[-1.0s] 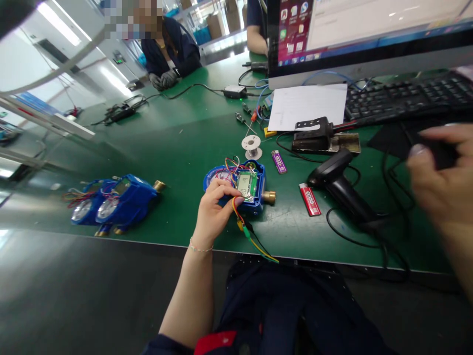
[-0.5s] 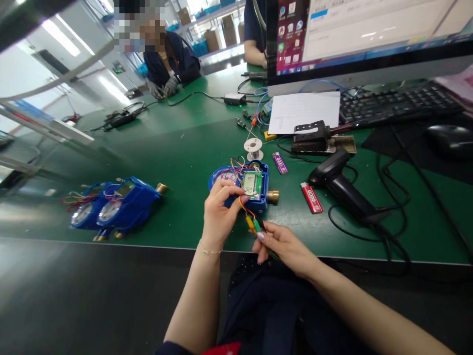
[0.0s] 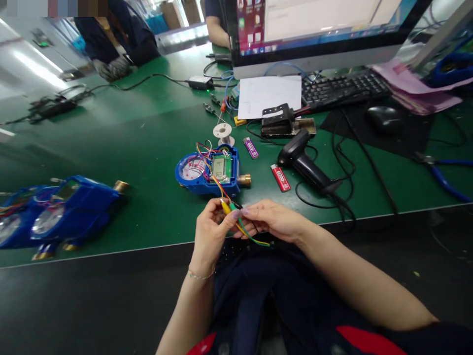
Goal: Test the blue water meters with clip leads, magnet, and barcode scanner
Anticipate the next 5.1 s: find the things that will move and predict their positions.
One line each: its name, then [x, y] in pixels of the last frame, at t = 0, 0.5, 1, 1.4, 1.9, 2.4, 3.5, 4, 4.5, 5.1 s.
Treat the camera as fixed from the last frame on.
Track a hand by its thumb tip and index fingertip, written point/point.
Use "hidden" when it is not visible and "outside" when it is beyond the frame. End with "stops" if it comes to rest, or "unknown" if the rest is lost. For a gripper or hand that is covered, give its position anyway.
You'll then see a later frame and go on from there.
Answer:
yellow, green and black clip leads: [232, 210] [228, 217] [236, 215] [235, 216] [238, 215] [240, 215] [236, 233] stops
left hand: [238, 210]/[230, 206] [229, 216]/[225, 216] [224, 219]/[228, 218] [235, 223]/[232, 219] [237, 225]/[235, 217] [236, 221]/[233, 216] [230, 224]/[228, 231] [234, 219]/[234, 227] stops
right hand: [240, 211]/[236, 225] [251, 201]/[248, 201] [249, 202]/[249, 204] [241, 226]/[248, 221] [248, 213]/[244, 217] [251, 210]/[247, 219] [248, 227]/[245, 232] [244, 219]/[249, 231] [240, 222]/[243, 231] [242, 216]/[243, 234]

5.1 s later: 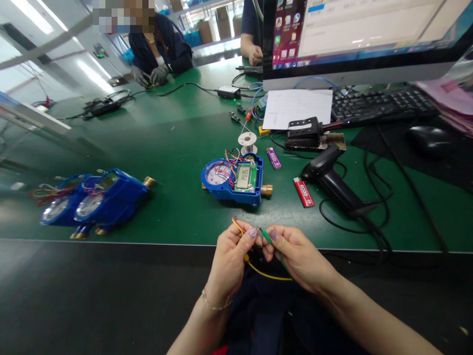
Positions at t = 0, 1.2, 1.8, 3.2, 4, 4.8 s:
left hand: [256, 228]/[257, 238] [248, 224]/[246, 232] [257, 229]/[245, 230] [262, 233]/[256, 234] stops
right hand: [267, 229]/[264, 247] [266, 252]/[273, 246] [266, 247]/[267, 244] [267, 242]/[270, 246] [271, 240]/[271, 245] [271, 240]/[271, 247]

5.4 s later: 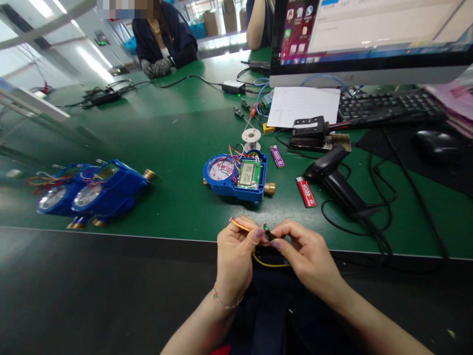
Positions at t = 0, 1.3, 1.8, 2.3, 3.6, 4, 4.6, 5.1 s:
yellow, green and black clip leads: [265, 236] [266, 236] [269, 225] [268, 226] [270, 229] [273, 228] stops
left hand: [265, 227]/[261, 237] [265, 228]/[263, 228] [259, 224]/[266, 228] [266, 224]/[265, 228] [266, 222]/[267, 237] [263, 220]/[260, 235] [255, 219]/[255, 236] [262, 224]/[263, 243]
right hand: [272, 238]/[269, 243] [271, 236]/[272, 240] [276, 227]/[275, 220] [272, 244]/[274, 237] [274, 235]/[274, 241] [274, 233]/[281, 227] [280, 235]/[273, 232] [274, 236]/[266, 236]

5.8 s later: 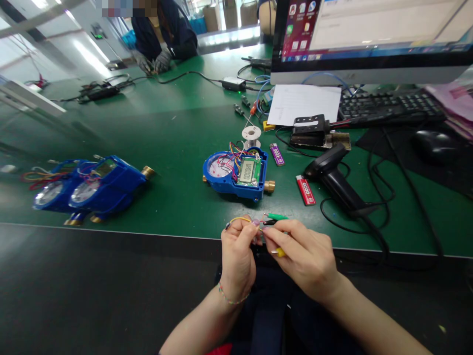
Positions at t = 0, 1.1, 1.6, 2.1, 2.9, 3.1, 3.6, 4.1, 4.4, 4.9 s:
yellow, green and black clip leads: [271, 224] [274, 221] [283, 235] [281, 234] [281, 234] [283, 231] [280, 234] [278, 229] stops
left hand: [260, 222]/[254, 237] [299, 298]/[293, 291] [268, 239]/[272, 245] [273, 238]/[274, 244] [273, 240]/[277, 242] [271, 238]/[275, 243] [274, 241]/[277, 247] [270, 232]/[268, 238] [267, 230]/[268, 236] [270, 233]/[271, 236]
right hand: [268, 239]/[263, 229] [280, 230]/[272, 232] [285, 232]/[286, 245] [287, 235]/[279, 227] [286, 236]/[281, 230] [286, 235]/[280, 227] [281, 240]/[279, 241] [294, 229]/[278, 216] [283, 240]/[277, 227] [280, 245]/[279, 236]

